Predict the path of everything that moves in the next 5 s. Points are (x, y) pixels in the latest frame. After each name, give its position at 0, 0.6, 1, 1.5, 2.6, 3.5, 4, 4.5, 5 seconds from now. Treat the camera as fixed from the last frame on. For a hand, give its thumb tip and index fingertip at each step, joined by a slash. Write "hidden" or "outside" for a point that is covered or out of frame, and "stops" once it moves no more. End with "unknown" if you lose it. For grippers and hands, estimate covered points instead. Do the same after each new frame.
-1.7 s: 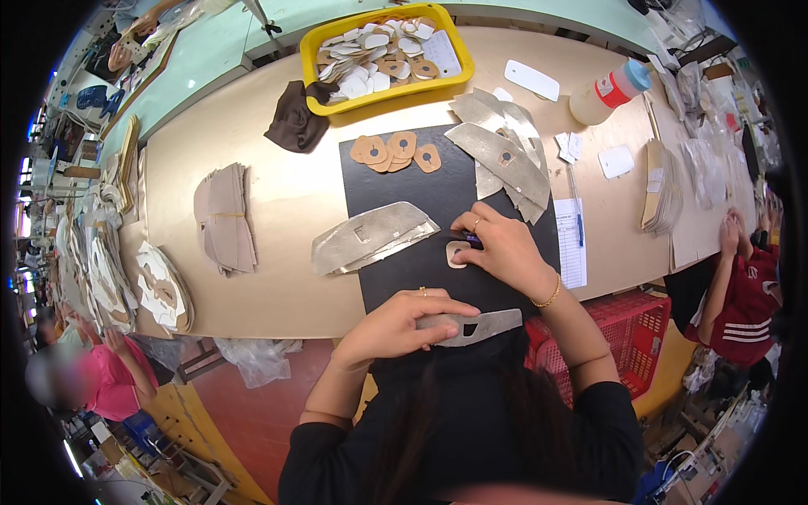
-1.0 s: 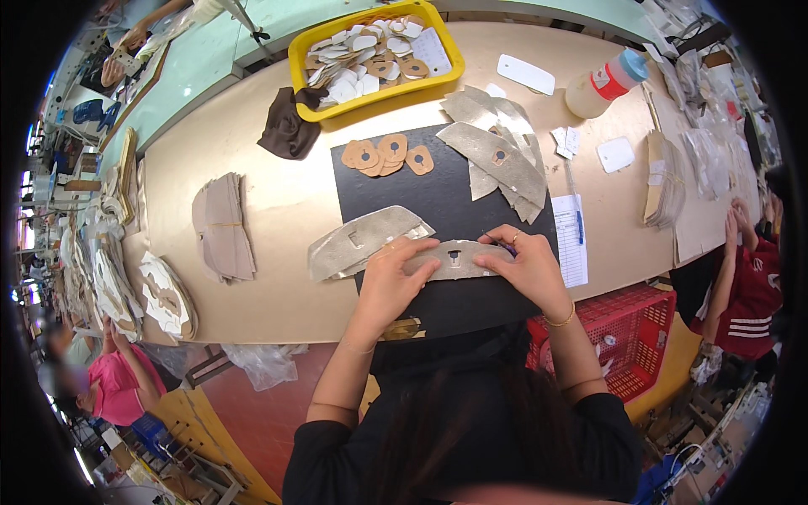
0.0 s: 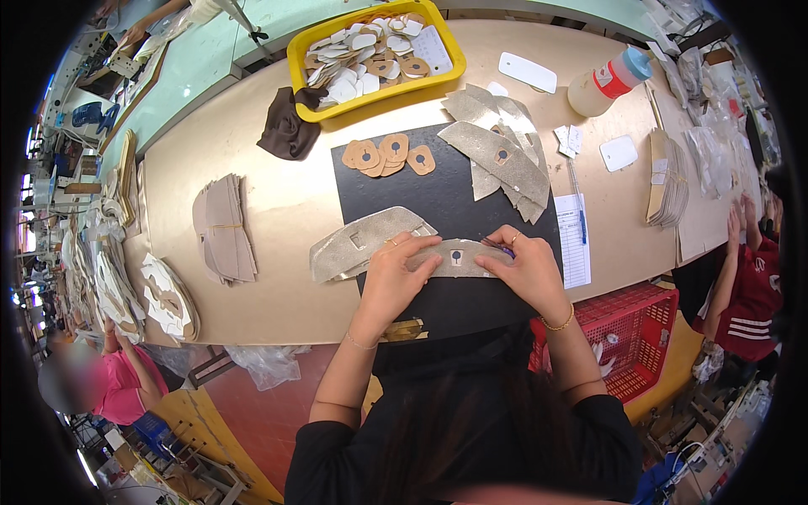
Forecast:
metallic gold leather strip with cutout: (457, 258) (457, 257) (457, 257) (456, 257) (446, 255) (468, 222) (490, 148) stops
metallic gold leather strip with cutout: (364, 239) (364, 239) (364, 239) (364, 239) (364, 239) (368, 233) (410, 254) (424, 262) (426, 275)
purple thread snips: (504, 250) (504, 250) (504, 250) (500, 247) (467, 268) (534, 216) (495, 212) (479, 306) (456, 267)
small tan patch with round hole: (457, 256) (457, 256) (457, 256) (457, 256) hidden (480, 222) (487, 147) stops
left hand: (437, 259)/(438, 239) (438, 260)/(437, 240) (438, 261)/(437, 241) (437, 261)/(436, 240) (436, 260)/(433, 241) (360, 249)/(345, 235) (384, 268)/(385, 260) (419, 266)/(428, 249) (433, 287)/(437, 273)
right hand: (479, 258)/(490, 244) (478, 257)/(489, 244) (478, 256)/(489, 243) (478, 257)/(489, 241) (461, 272)/(452, 248) (507, 225)/(520, 207) (455, 230)/(456, 213) (455, 320)/(452, 284) (458, 283)/(462, 256)

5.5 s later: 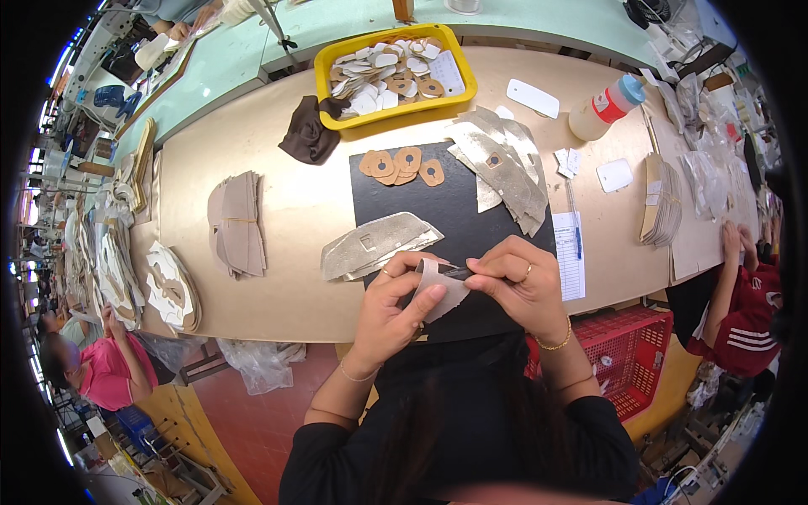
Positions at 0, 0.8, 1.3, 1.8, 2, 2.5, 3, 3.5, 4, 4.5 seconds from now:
metallic gold leather strip with cutout: (436, 282) (437, 277) (437, 269) (436, 272) (438, 272) (436, 282) (438, 285) (441, 289) (444, 289) (452, 295)
left hand: (443, 290)/(448, 282) (444, 294)/(446, 280) (438, 283)/(440, 270) (438, 285)/(437, 279) (438, 287)/(438, 280) (436, 292)/(440, 281) (439, 299)/(442, 285) (439, 300)/(444, 289) (440, 302)/(447, 291) (446, 308)/(452, 293)
right hand: (464, 283)/(472, 267) (474, 274)/(484, 256) (463, 278)/(477, 256) (466, 273)/(480, 259) (469, 272)/(482, 256) (469, 283)/(480, 261) (469, 287)/(479, 269) stops

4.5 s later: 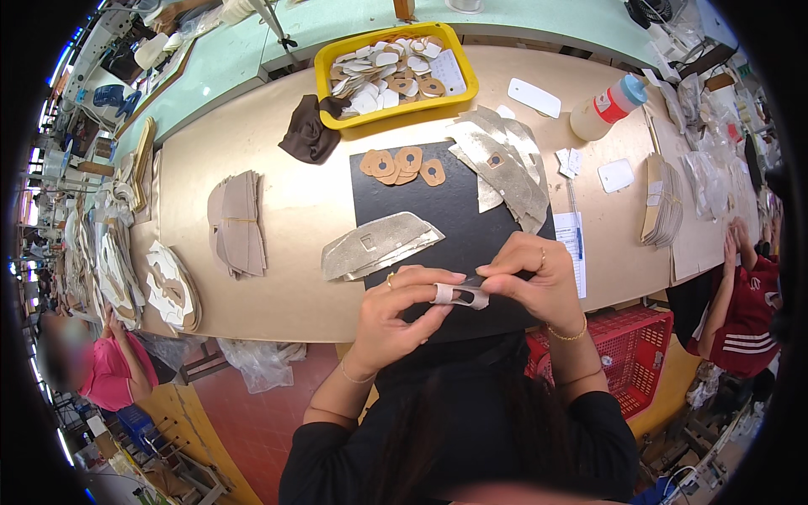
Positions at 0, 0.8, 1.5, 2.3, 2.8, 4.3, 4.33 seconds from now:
metallic gold leather strip with cutout: (453, 295) (460, 318) (457, 321) (455, 317) (462, 284) (459, 309) (459, 308)
purple thread snips: (475, 283) (471, 292) (473, 292) (503, 210) (447, 166) (499, 281) (499, 280)
small tan patch with round hole: (432, 172) (432, 172) (432, 172) (432, 172) (439, 181) (456, 257) (456, 256)
left hand: (447, 309)/(453, 294) (443, 325)/(454, 305) (440, 321)/(457, 309) (382, 271)/(461, 298) (439, 306)/(432, 258) (448, 308)/(448, 298) (448, 308)/(448, 297)
right hand: (479, 288)/(482, 271) (473, 299)/(478, 280) (475, 303)/(481, 279) (465, 231)/(469, 197) (435, 180)/(447, 166) (484, 300)/(498, 291) (484, 299)/(497, 291)

